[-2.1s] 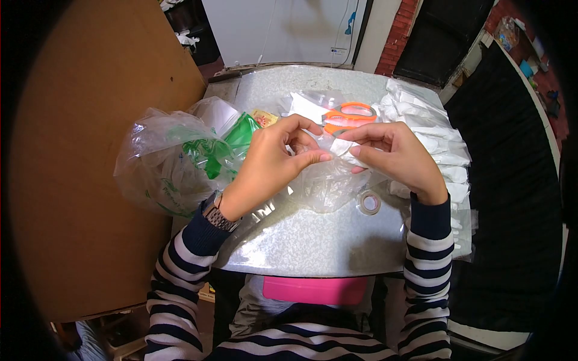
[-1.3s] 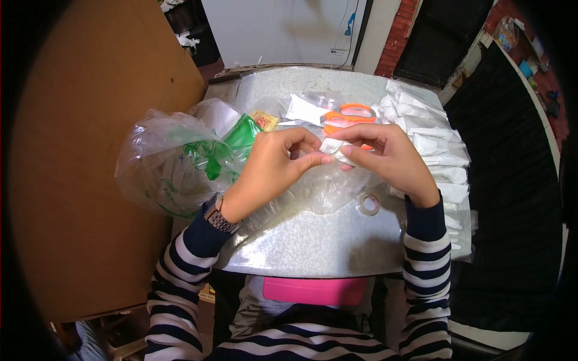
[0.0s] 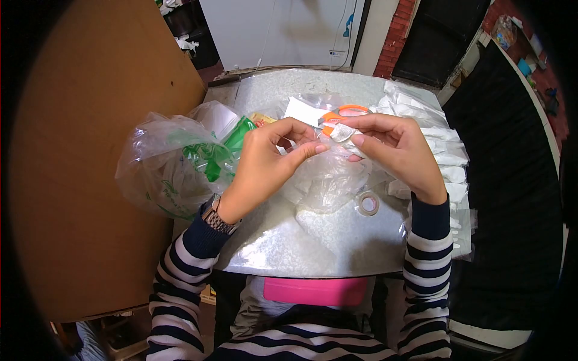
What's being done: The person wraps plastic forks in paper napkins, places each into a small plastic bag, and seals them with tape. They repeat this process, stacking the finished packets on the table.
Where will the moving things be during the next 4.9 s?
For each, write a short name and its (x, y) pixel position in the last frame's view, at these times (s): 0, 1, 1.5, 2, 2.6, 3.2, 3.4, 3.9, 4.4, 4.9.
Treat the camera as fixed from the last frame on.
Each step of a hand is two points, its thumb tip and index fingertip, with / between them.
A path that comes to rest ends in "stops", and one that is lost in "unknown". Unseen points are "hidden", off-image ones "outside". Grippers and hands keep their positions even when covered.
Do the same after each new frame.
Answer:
fork wrapped in white napkin: (347, 137) (350, 132) (349, 134) (348, 135) (349, 133) (358, 124) (358, 127) (353, 133) (353, 136) (357, 143)
left hand: (320, 149)/(311, 140) (322, 153)/(319, 146) (312, 145)/(319, 140) (312, 144)/(318, 136) (309, 145)/(315, 138) (313, 147)/(304, 137) (316, 146)/(300, 132) (313, 144)/(304, 145) (317, 148)/(314, 137) (319, 148)/(308, 136)
right hand: (355, 138)/(341, 125) (356, 133)/(344, 123) (357, 132)/(343, 123) (354, 134)/(342, 124) (355, 132)/(343, 123) (366, 127)/(355, 116) (368, 129)/(356, 115) (365, 132)/(349, 120) (366, 136)/(351, 124) (368, 141)/(352, 128)

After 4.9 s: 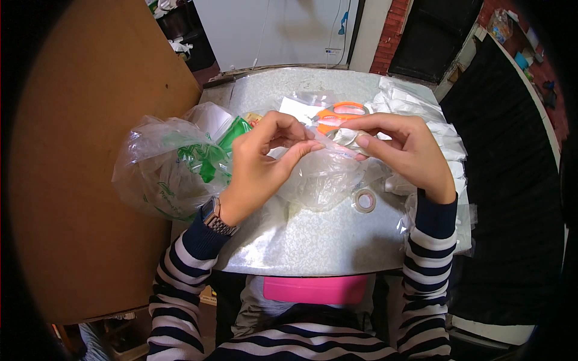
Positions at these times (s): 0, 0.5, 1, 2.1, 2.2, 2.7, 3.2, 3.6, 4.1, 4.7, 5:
fork wrapped in white napkin: (350, 139) (356, 138) (351, 145) (351, 146) (350, 149) (341, 151) (356, 137) (351, 147) (339, 149) (331, 144) (329, 144)
left hand: (312, 145)/(300, 134) (311, 147)/(295, 132) (316, 150)/(302, 126) (317, 155)/(307, 125) (318, 155)/(307, 124) (322, 159)/(313, 128) (320, 153)/(305, 127) (319, 152)/(304, 128) (324, 161)/(317, 143) (320, 154)/(317, 149) (321, 154)/(317, 149)
right hand: (361, 138)/(344, 125) (368, 139)/(351, 123) (366, 145)/(347, 131) (364, 145)/(346, 133) (363, 147)/(344, 136) (357, 151)/(340, 141) (368, 137)/(352, 124) (363, 147)/(344, 135) (353, 150)/(337, 139) (345, 147)/(331, 135) (343, 146)/(330, 134)

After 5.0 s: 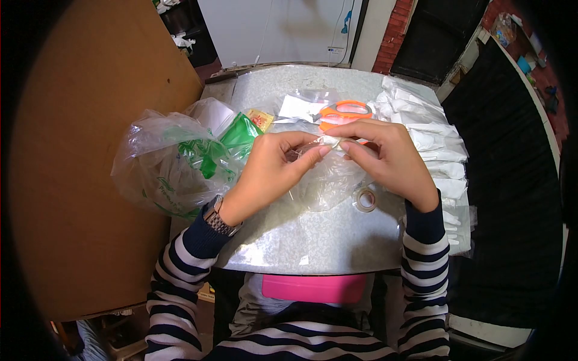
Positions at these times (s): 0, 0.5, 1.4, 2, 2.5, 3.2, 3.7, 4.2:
fork wrapped in white napkin: (332, 142) (336, 140) (332, 143) (336, 143) (335, 140) (357, 114) (351, 128) (303, 171)
narrow clear plastic sleeve: (294, 191) (296, 188) (296, 185) (303, 180) (305, 178) (305, 172) (315, 174) (303, 173)
left hand: (323, 152)/(320, 147) (324, 151)/(320, 146) (323, 150)/(319, 143) (326, 154)/(323, 143) (316, 149)/(316, 140) (321, 142)/(324, 135) (335, 158)/(337, 147) (316, 134)/(322, 124)
right hand: (347, 145)/(334, 132) (351, 142)/(337, 127) (345, 146)/(332, 134) (342, 147)/(333, 121) (335, 148)/(340, 118) (395, 87)/(409, 71) (373, 100)/(390, 79) (331, 130)/(334, 114)

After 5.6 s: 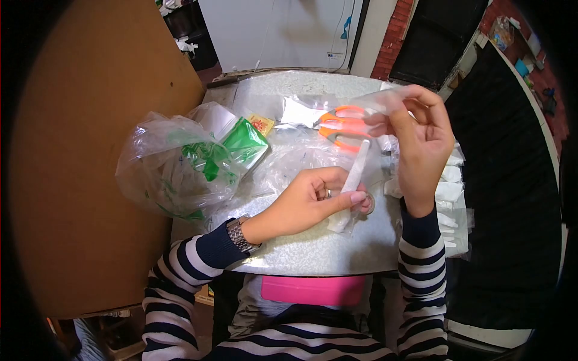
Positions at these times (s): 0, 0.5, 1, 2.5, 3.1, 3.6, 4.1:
fork wrapped in white napkin: (350, 183) (344, 178) (361, 140) (455, 213) (436, 215) (436, 210) (443, 228)
narrow clear plastic sleeve: (358, 162) (347, 161) (364, 133) (460, 212) (441, 215) (441, 212) (446, 226)
left hand: (358, 198)/(364, 193) (352, 184)/(363, 174) (335, 250)/(363, 205) outside outside outside outside
right hand: (388, 104)/(393, 92) (358, 127)/(345, 110) (395, 95)/(387, 80) (494, 204)/(497, 195) (462, 207)/(469, 208) (456, 206)/(475, 206) (485, 208)/(497, 200)

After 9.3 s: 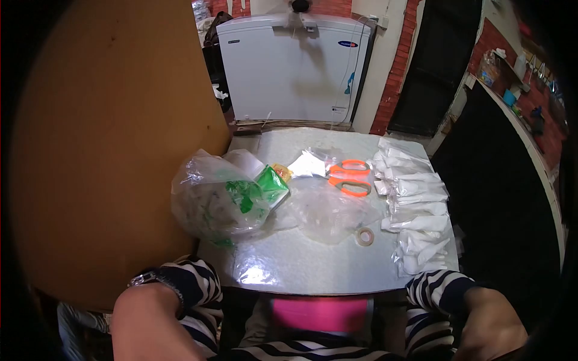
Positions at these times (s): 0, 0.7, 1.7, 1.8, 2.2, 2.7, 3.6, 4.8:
crumpled clear bag of forks: (327, 212) (327, 212) (327, 212) (327, 212) (333, 196) (324, 190) (318, 192) (328, 184)
left hand: outside (265, 115)/(264, 99) (299, 164)/(296, 158) (311, 196)/(304, 189) (321, 218)/(315, 208) (312, 208)/(313, 199) (310, 215)/(311, 211) (311, 211)/(318, 199)

